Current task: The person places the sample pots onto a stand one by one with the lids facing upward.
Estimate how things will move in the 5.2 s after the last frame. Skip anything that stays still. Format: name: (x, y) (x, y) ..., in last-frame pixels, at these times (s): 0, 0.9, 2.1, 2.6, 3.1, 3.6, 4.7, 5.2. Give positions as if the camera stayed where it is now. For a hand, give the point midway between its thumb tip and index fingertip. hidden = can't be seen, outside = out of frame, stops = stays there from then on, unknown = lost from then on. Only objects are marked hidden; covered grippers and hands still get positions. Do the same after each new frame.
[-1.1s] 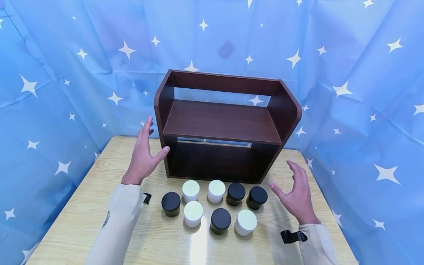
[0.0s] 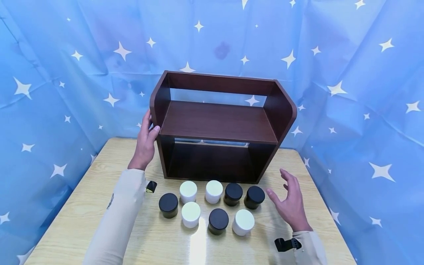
left hand: (161, 116) (159, 106) (158, 100) stops
right hand: (279, 179) (277, 190) (270, 196) (268, 197) (265, 197) (264, 196) (259, 195) (257, 195)

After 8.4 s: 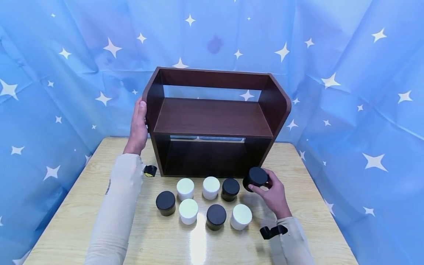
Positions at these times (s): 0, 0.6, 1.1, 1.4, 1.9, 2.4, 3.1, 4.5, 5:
black sample pot: (256, 179) (256, 178) (256, 175) (257, 174) (257, 172) (257, 170) (259, 167) (263, 158) (263, 153)
right hand: (259, 177) (259, 177) (260, 174) (261, 173) (261, 171) (260, 168) (263, 165) (267, 157) (267, 152)

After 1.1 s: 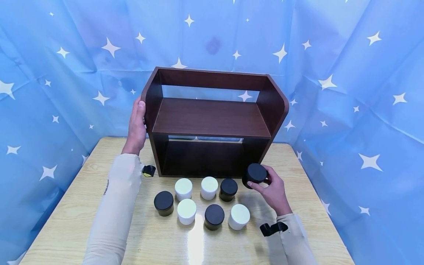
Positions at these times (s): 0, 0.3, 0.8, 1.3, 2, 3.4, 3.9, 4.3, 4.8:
black sample pot: (254, 175) (255, 174) (256, 172) (255, 170) (257, 167) (261, 158) (261, 153) (262, 150) (262, 144)
right hand: (258, 174) (259, 173) (259, 171) (259, 168) (261, 165) (265, 157) (265, 152) (266, 148) (266, 142)

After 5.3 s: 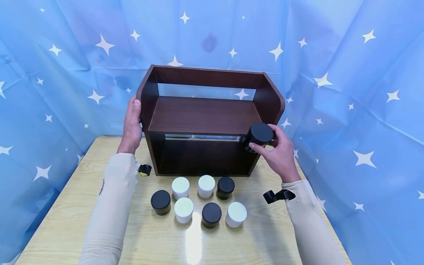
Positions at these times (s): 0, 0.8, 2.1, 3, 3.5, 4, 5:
black sample pot: (258, 137) (256, 130) (250, 121) (246, 113) (244, 108) (244, 106) (241, 102)
right hand: (262, 135) (260, 128) (255, 117) (252, 110) (250, 105) (250, 103) (249, 97)

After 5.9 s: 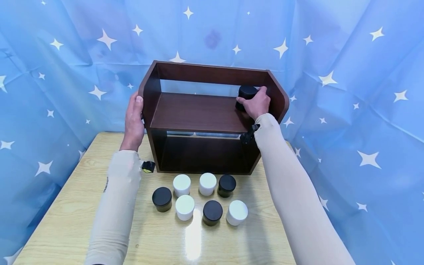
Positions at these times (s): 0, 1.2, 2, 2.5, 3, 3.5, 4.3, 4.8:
right hand: (254, 92) (250, 90) (234, 121) (234, 150) (233, 177) (235, 194) (233, 210) (236, 210)

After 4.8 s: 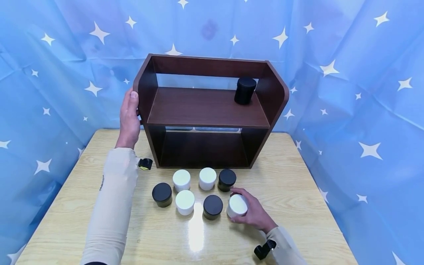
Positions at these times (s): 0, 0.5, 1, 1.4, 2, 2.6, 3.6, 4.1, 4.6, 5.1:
white sample pot: (237, 207) (238, 206) (239, 207) (239, 207) (241, 204) (242, 197) (241, 189) (242, 185) (244, 183) (245, 179)
right hand: (236, 205) (237, 205) (238, 207) (238, 208) (241, 204) (242, 196) (241, 188) (242, 184) (244, 182) (245, 178)

